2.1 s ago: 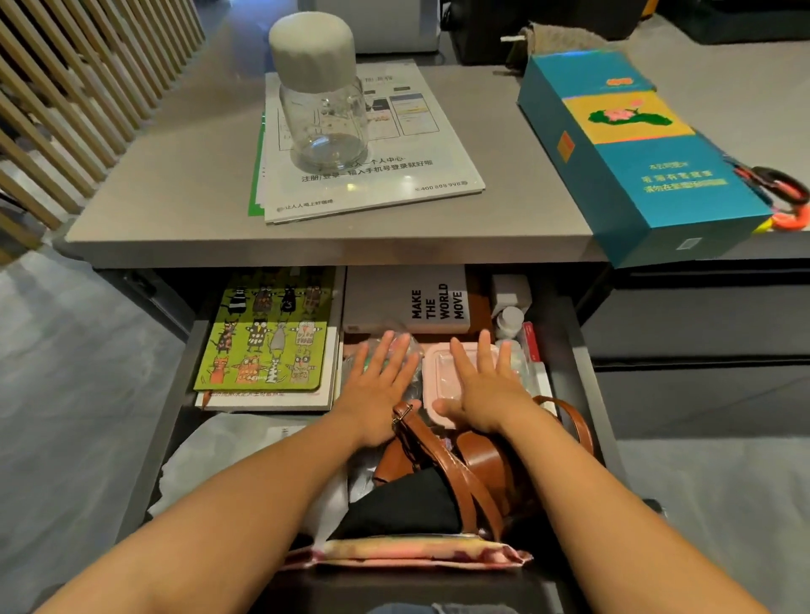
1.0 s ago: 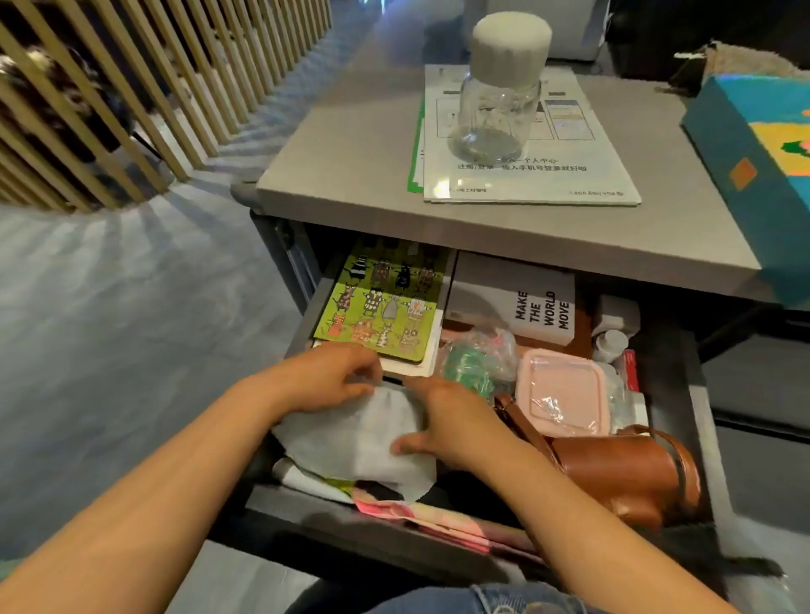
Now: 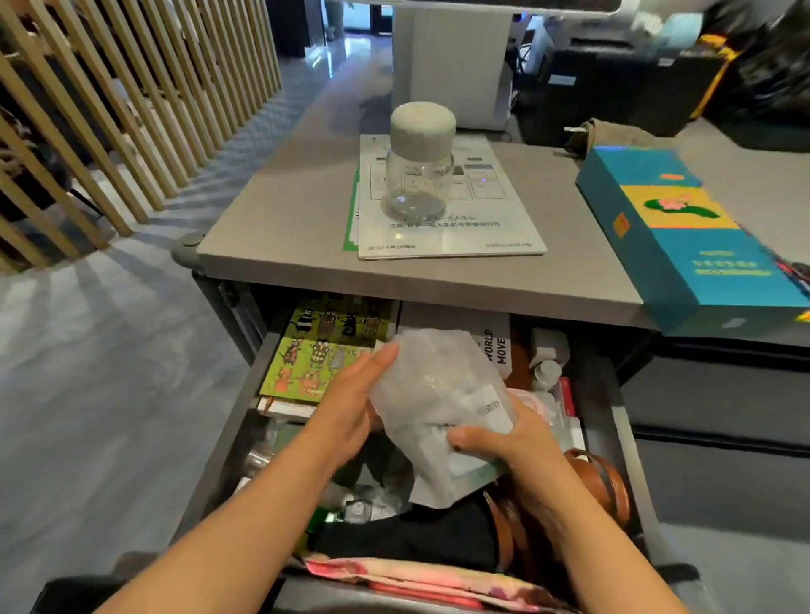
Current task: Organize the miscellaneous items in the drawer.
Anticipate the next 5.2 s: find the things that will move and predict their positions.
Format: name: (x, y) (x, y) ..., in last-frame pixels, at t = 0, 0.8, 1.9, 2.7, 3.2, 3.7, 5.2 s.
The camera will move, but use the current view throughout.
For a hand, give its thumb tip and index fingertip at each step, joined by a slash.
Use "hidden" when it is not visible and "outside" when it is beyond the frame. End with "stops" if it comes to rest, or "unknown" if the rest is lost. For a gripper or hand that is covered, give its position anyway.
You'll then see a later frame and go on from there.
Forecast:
white translucent drawstring pouch with label: (443, 408) (450, 448) (467, 430) (462, 374) (435, 365) (458, 391) (547, 353)
left hand: (403, 346)/(414, 347) (431, 390)/(439, 397) (471, 420)/(456, 384) (445, 368)/(448, 350) (447, 379)/(399, 339) (462, 399)/(438, 357) (530, 375)/(517, 386)
right hand: (450, 443)/(456, 399) (479, 390)/(482, 391) (481, 420)/(483, 387) (492, 362)/(452, 370) (450, 425)/(450, 438) (488, 378)/(491, 367) (545, 376)/(538, 386)

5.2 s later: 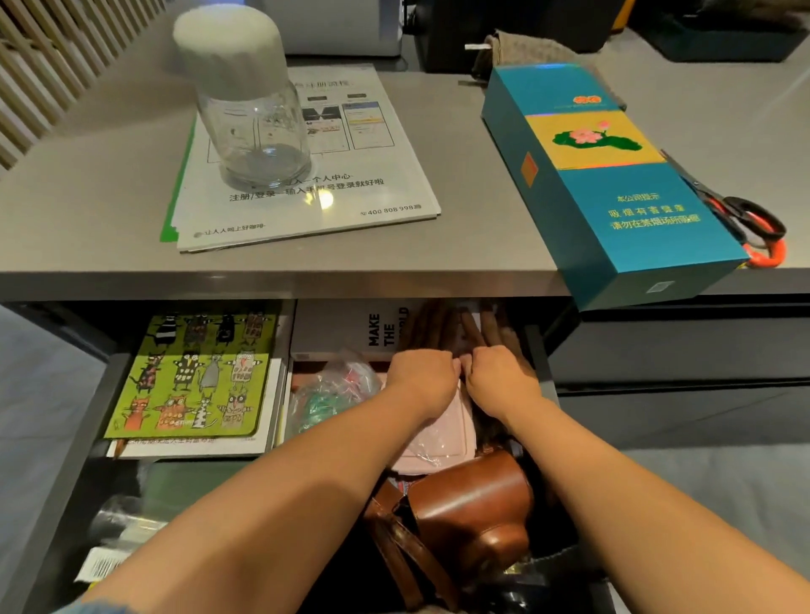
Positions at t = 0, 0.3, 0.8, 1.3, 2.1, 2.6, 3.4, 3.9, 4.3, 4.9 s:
gray-green rectangular case: (104, 537) (104, 537) (104, 537) (104, 537) (104, 537) (152, 536) (121, 462) (133, 387) (150, 354) (298, 324)
left hand: (455, 354)/(443, 366) (445, 355)/(435, 358) (437, 363)/(425, 349) (266, 464)/(272, 390) (130, 526)/(193, 492) (181, 498)/(157, 457) (175, 460)/(189, 390) (164, 452)/(195, 371) (194, 391)/(207, 335) (319, 370)/(312, 332)
right hand: (470, 354)/(466, 364) (458, 361)/(460, 366) (440, 356)/(452, 339) (313, 458)/(321, 422) (262, 544)/(263, 541) (271, 490)/(281, 439) (264, 422)/(220, 383) (200, 409)/(213, 351) (232, 403)/(245, 348) (326, 351)/(333, 344)

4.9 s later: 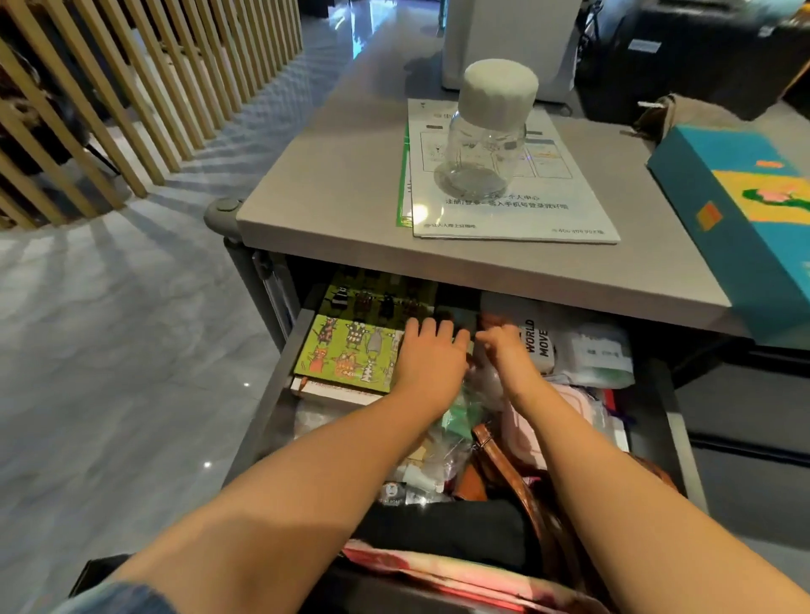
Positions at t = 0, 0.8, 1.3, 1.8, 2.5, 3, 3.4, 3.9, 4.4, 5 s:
small clear spray bottle: (411, 476) (411, 476) (411, 476) (427, 418) (606, 399) (614, 407) (604, 420) (608, 435) hidden hidden
brown leather camera bag: (557, 506) (557, 506) (557, 506) (557, 506) (557, 506) (748, 569) (742, 593) (681, 571) (615, 533) (615, 533)
left hand: (461, 358)/(457, 324) (398, 394)/(397, 397) (345, 453)/(375, 430) (408, 457)/(417, 414) (629, 404)/(594, 393) (639, 492)/(606, 478) (663, 568)/(633, 528) (654, 551)/(616, 522) (596, 479)/(563, 436) (557, 440)/(548, 415)
right hand: (472, 343)/(470, 339) (412, 455)/(401, 427) (416, 473)/(410, 446) (434, 417)/(436, 397) (638, 410)/(630, 395) (622, 426)/(637, 394) (620, 457)/(630, 429) (605, 465)/(607, 456) (605, 438)/(600, 413) (570, 419)/(548, 397)

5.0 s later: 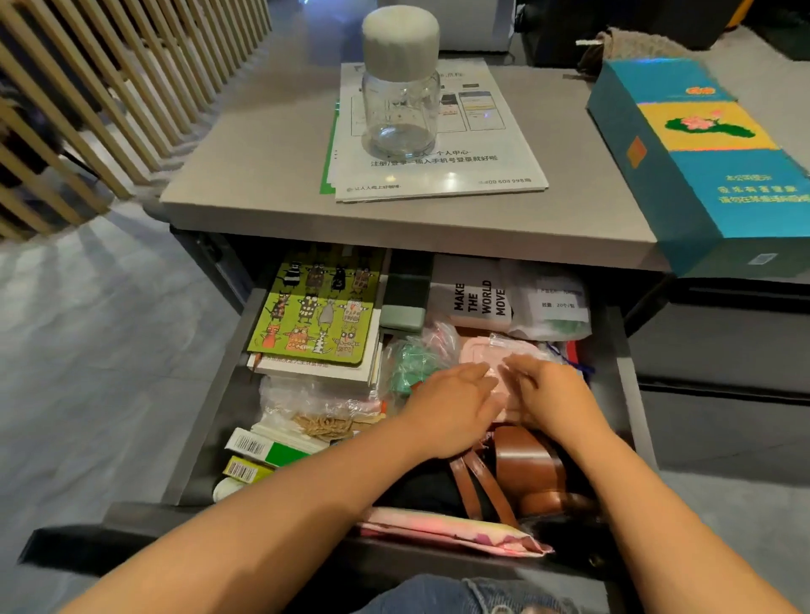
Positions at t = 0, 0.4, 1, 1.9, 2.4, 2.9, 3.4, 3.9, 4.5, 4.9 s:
black drawstring pouch: (424, 490) (424, 490) (424, 490) (425, 449) (417, 404) (421, 430) (424, 437) (423, 430) (428, 436) (427, 438)
left hand: (501, 392)/(499, 370) (304, 407)/(302, 417) (288, 437)/(292, 438) (360, 429)/(365, 421) (365, 367)/(375, 360) (446, 372)/(446, 366) (443, 357)/(455, 375) (424, 341)/(445, 341) (428, 354)/(428, 354) (431, 350)/(420, 360)
right hand: (519, 371)/(500, 353) (357, 401)/(335, 394) (341, 444)/(315, 433) (404, 444)/(403, 420) (438, 415)/(425, 398) (436, 381)/(432, 335) (495, 333)/(509, 291) (444, 340)/(424, 365) (458, 340)/(440, 358) (447, 341)/(433, 359)

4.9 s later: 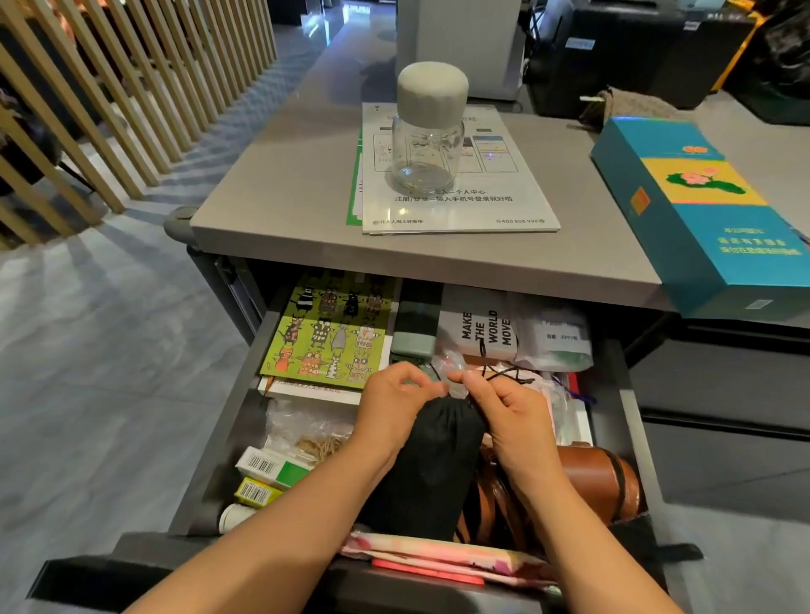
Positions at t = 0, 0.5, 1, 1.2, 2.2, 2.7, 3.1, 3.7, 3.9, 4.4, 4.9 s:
black drawstring pouch: (433, 466) (452, 487) (423, 437) (408, 429) (349, 370) (333, 314) (339, 321) (331, 322) stops
clear bottle with label and white cap: (395, 501) (395, 501) (395, 501) (395, 501) (395, 501) (395, 501) (395, 501) (366, 489) (361, 493) (415, 410) (438, 433)
left hand: (447, 378)/(436, 388) (481, 447)/(476, 441) (425, 365)/(434, 364) (405, 347)/(418, 356) (354, 367)/(364, 361) (342, 339)/(335, 304) (329, 317)/(332, 308) (359, 419)/(377, 409) (354, 434)/(367, 428) (432, 408)/(437, 393) (467, 465)/(466, 426)
right hand: (465, 370)/(450, 388) (462, 427)/(466, 443) (435, 379)/(433, 350) (403, 415)/(401, 376) (384, 378)/(383, 334) (334, 374)/(343, 320) (352, 363)/(346, 316) (382, 481)/(380, 478) (378, 485)/(378, 479) (408, 424)/(430, 379) (485, 361)/(465, 351)

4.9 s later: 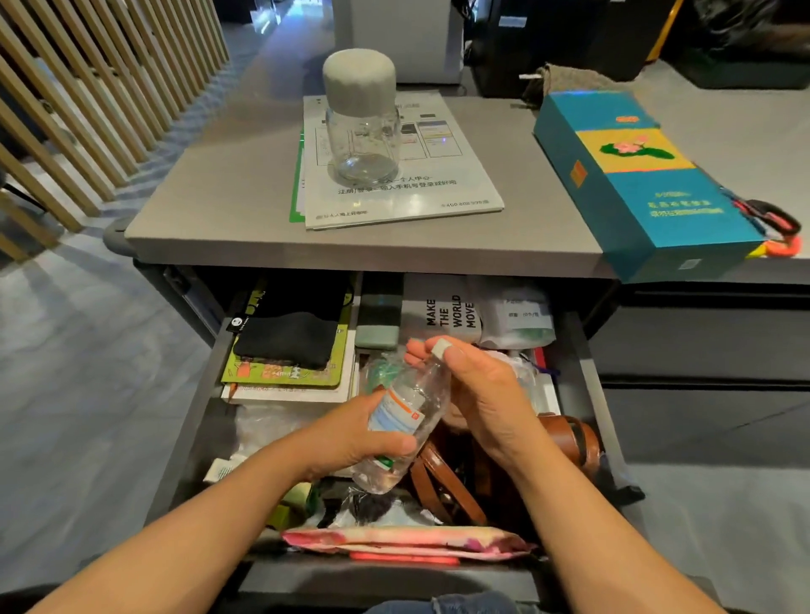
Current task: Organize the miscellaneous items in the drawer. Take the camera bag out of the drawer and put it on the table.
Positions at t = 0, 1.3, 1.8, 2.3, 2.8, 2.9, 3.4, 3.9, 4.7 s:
clear bottle with label and white cap: (402, 420) (537, 380) (534, 369) (533, 392) (539, 387) stops
brown leather camera bag: (544, 453) (524, 490) (505, 481) (505, 481) (476, 475) (472, 476) (475, 479) (504, 405) (552, 91)
left hand: (427, 449)/(428, 410) (546, 475)/(512, 445) (477, 395)/(492, 394) (482, 397)/(482, 366) (393, 443)/(388, 432) (385, 506)/(388, 455) (373, 473)/(384, 421) (394, 337)/(386, 319) (480, 57)/(464, 30)
right hand: (438, 344)/(419, 337) (536, 380)/(564, 352) (530, 399)/(511, 368) (544, 400)/(526, 356) (505, 519)/(476, 435) (511, 531)/(475, 439) (496, 526)/(467, 445) (515, 436)/(502, 360) (539, 61)/(594, 66)

